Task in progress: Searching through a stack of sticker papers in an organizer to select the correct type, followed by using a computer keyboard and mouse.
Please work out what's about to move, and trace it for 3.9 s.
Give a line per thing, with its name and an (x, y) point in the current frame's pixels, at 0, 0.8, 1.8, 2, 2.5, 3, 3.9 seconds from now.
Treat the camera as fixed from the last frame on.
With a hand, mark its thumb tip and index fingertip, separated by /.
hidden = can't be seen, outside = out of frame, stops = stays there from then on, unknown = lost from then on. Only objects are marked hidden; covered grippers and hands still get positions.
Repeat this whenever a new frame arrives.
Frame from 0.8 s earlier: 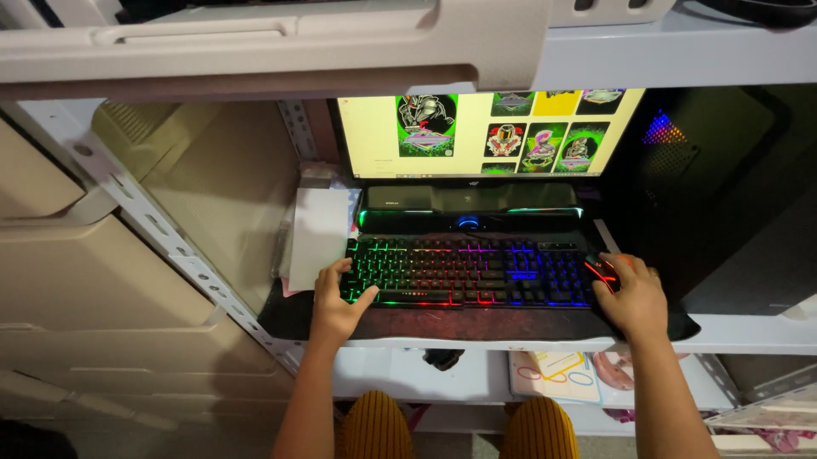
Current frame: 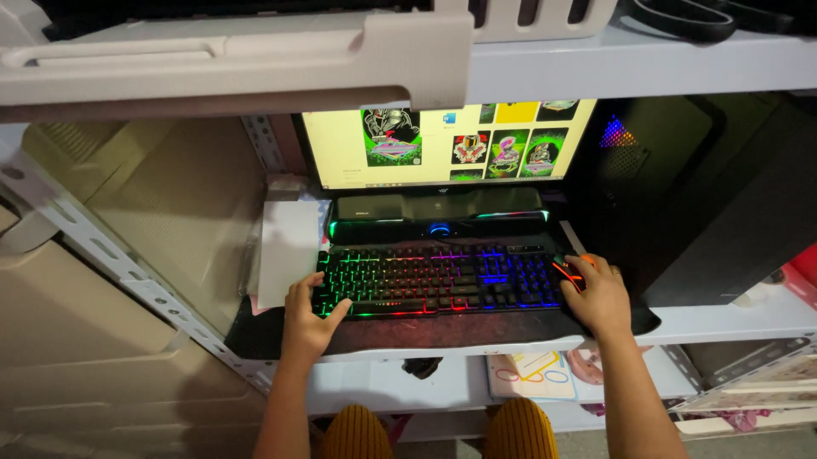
left hand: (350, 304)/(322, 276) (350, 306)/(323, 277) (350, 307)/(325, 279) (349, 308)/(323, 279) (355, 310)/(327, 280) (368, 320)/(338, 293) (370, 327)/(343, 289)

